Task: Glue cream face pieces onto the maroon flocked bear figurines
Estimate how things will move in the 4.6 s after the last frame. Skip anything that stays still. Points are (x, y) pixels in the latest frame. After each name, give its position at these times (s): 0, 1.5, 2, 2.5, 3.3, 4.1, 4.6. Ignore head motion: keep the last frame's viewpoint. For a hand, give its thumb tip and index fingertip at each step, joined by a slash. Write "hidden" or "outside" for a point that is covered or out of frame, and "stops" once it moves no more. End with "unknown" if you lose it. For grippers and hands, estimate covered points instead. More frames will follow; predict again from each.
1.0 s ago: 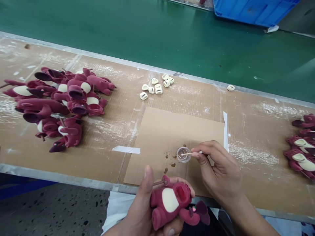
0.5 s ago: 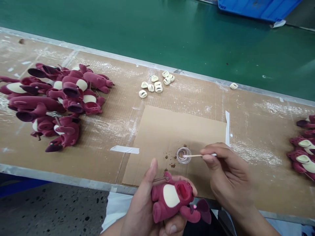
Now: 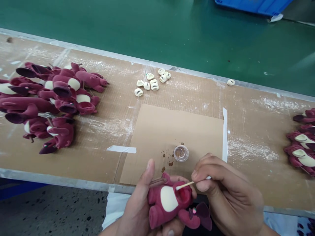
maroon flocked bear figurine: (170, 199) hidden hidden (103, 204) hidden outside outside
cotton swab: (193, 183) (182, 149) stops
cream face piece: (163, 79) (157, 79) (160, 86) (167, 99) outside hidden outside
right hand: (198, 178)/(195, 184) (156, 79)/(158, 78) (158, 90)/(162, 88) (165, 101)/(168, 100) (153, 227)/(147, 226) outside outside/(176, 206)

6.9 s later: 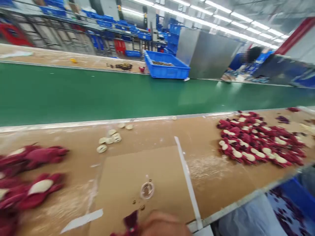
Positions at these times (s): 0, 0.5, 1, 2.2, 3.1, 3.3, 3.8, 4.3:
cotton swab: (147, 184) (150, 189) (155, 188) (153, 222) (154, 192) (155, 195) (158, 190) (158, 185)

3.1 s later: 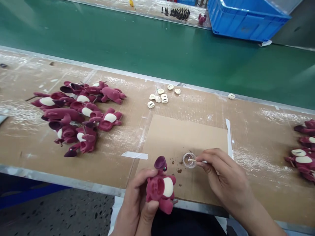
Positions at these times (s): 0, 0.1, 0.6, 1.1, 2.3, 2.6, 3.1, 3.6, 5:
maroon flocked bear figurine: (163, 189) (170, 190) (179, 191) (181, 189) hidden hidden hidden hidden (188, 202)
cotton swab: (198, 161) (199, 164) (202, 160) (202, 157) (195, 178) (189, 189) (187, 194) (198, 158) (202, 188)
left hand: (158, 196)/(154, 172) (167, 198)/(160, 175) (174, 188)/(172, 172) (178, 188)/(173, 172) unknown
right hand: (202, 160)/(197, 163) (204, 164)/(199, 166) (207, 161)/(204, 163) (207, 156)/(204, 158) (201, 178)/(197, 177) (210, 193)/(201, 199) (208, 194)/(202, 206) (202, 155)/(200, 158) (208, 181)/(208, 185)

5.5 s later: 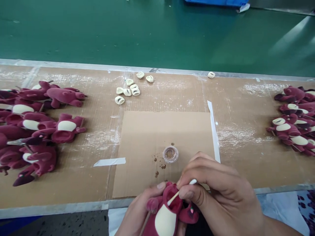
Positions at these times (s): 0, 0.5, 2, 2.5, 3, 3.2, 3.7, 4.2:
maroon flocked bear figurine: (166, 218) (166, 216) hidden hidden (71, 227) (73, 230) (103, 223) (138, 225)
cotton swab: (182, 192) (184, 186) (171, 150) stops
cream face piece: (135, 92) (135, 92) (135, 92) (134, 93) (123, 94) (134, 100) (74, 205) (118, 223)
left hand: (172, 182)/(178, 200) (178, 193)/(183, 206) unknown
right hand: (179, 184)/(177, 197) (184, 182)/(182, 189) (176, 117)/(175, 113) (130, 93)/(134, 93) (131, 99)/(128, 104) (127, 104)/(130, 105) (54, 215)/(60, 199) (133, 225)/outside

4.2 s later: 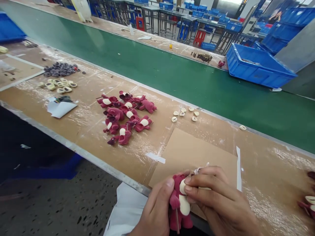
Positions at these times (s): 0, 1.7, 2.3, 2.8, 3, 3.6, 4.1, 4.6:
maroon flocked bear figurine: (181, 204) hidden hidden hidden hidden hidden hidden outside
cream face piece: (184, 187) hidden (199, 211) (212, 217) (214, 222) (221, 228) (215, 221) (217, 227)
right hand: (193, 192)/(186, 194) outside/(204, 188) (197, 218)/(199, 185) (221, 225)/(216, 213) (219, 228)/(214, 214) (222, 234)/(225, 219) (218, 227)/(216, 216) (225, 224)/outside

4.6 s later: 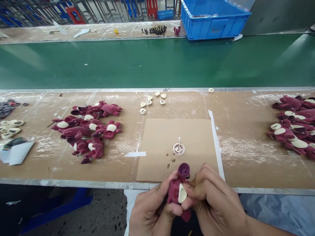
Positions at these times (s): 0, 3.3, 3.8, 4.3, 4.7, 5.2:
maroon flocked bear figurine: (180, 195) (247, 118) stops
maroon flocked bear figurine: (111, 109) hidden hidden (166, 184) (177, 183) (181, 180)
cotton swab: (179, 144) hidden (182, 146) (184, 147) (184, 146) (188, 151)
right hand: (189, 188)/(187, 202) (172, 153)/(173, 148) (180, 146)/(177, 147) (185, 148)/(181, 147) (185, 147)/(180, 146) (190, 150)/(187, 150)

